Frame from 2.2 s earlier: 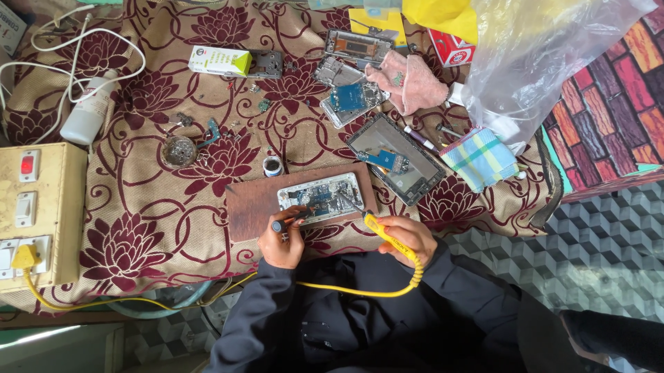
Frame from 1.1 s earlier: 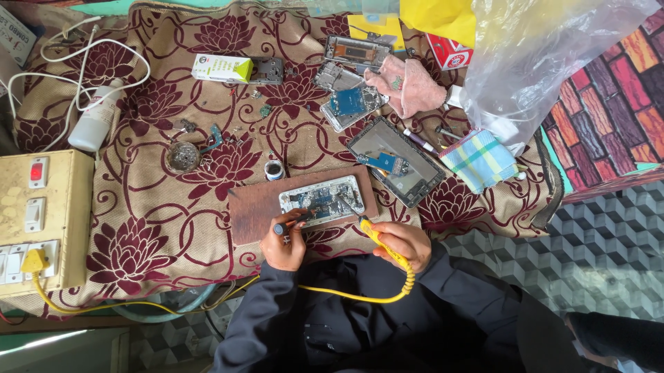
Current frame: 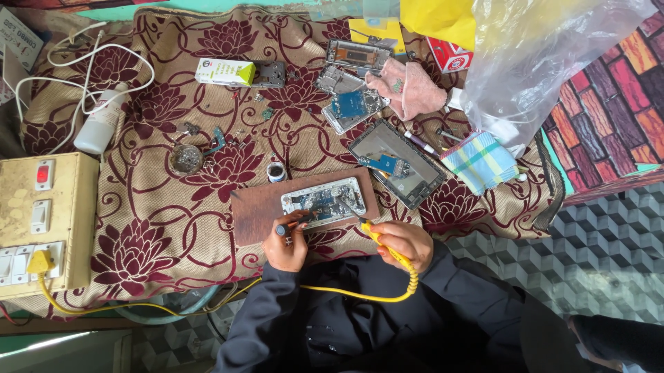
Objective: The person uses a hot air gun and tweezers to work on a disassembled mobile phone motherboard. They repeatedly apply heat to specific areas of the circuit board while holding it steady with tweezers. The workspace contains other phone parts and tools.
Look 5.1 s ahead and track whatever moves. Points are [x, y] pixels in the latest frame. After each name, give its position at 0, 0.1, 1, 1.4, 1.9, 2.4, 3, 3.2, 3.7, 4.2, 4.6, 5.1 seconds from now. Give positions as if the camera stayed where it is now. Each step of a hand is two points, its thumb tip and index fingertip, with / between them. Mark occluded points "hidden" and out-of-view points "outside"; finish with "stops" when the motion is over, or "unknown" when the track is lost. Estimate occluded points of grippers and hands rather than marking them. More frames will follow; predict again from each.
yellow soldering iron: [376, 237] [374, 238] [374, 241] [376, 237] [383, 229] [389, 229] [388, 228] [386, 228] [393, 230] [388, 224] [390, 229] [393, 233]
right hand: [376, 246]/[382, 237] [374, 248]/[380, 239] [375, 248]/[380, 242] [377, 247]/[383, 235] [384, 237]/[389, 224] [392, 235]/[397, 224] [389, 235]/[395, 223] [388, 235]/[393, 224] [396, 235]/[401, 224] [391, 231]/[396, 220] [392, 234]/[397, 224] [398, 238]/[401, 227]

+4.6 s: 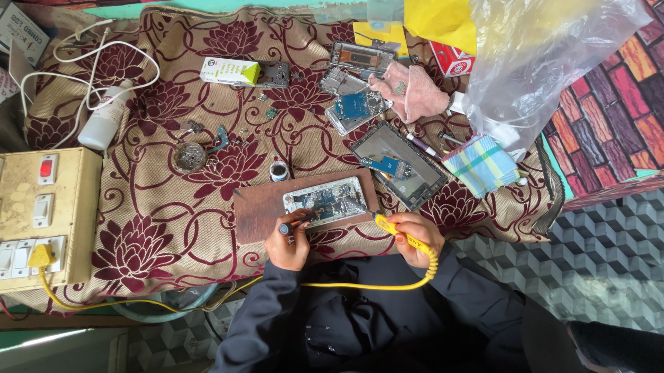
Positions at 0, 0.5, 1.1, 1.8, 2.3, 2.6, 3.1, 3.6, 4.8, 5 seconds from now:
right hand: [394, 234]/[399, 224] [400, 238]/[404, 228] [396, 239]/[400, 227] [395, 238]/[399, 227] [401, 246]/[406, 232] [398, 247]/[402, 234] [388, 241]/[394, 225] [393, 237]/[399, 226] [398, 245]/[402, 232] [400, 250]/[405, 238]

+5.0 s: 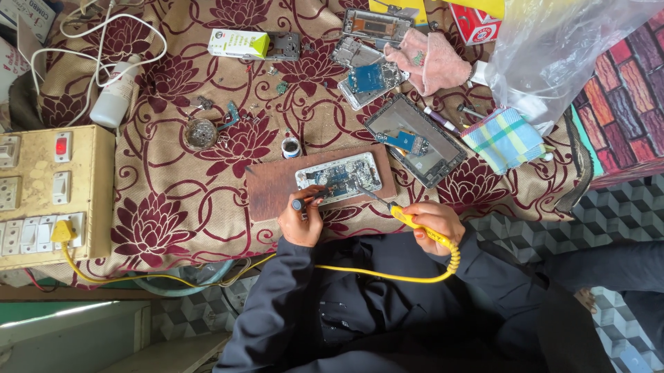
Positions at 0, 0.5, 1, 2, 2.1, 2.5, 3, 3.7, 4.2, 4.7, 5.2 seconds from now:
yellow soldering iron: [408, 219] [408, 219] [406, 216] [406, 210] [406, 212] [405, 208] [406, 210] [405, 211] [405, 215] [395, 225] [391, 226]
right hand: [413, 228]/[418, 216] [414, 231]/[418, 217] [410, 231]/[416, 213] [412, 220]/[418, 206] [411, 224]/[416, 209] [409, 221]/[415, 205] [412, 220]/[417, 207] [413, 223]/[417, 207] [411, 225]/[414, 210] [397, 248]/[406, 228] [392, 250]/[399, 228]

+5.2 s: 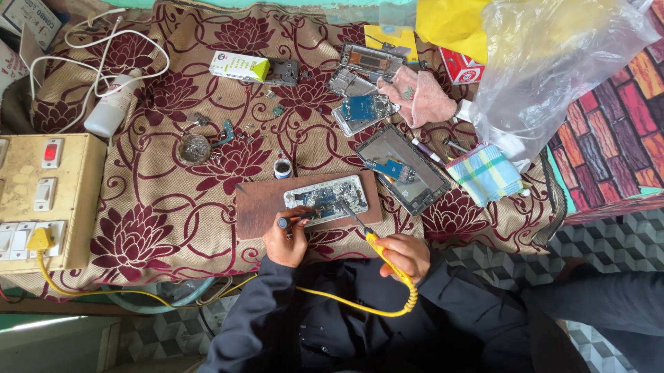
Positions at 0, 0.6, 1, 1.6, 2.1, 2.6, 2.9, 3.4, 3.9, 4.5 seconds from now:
right hand: [378, 273]/[386, 251] [378, 273]/[386, 251] [381, 275]/[388, 252] [380, 280]/[387, 257] [382, 277]/[389, 256] [380, 271]/[390, 251] [386, 277]/[394, 255] [385, 260]/[393, 244] [387, 275]/[394, 253] [385, 267]/[392, 244]

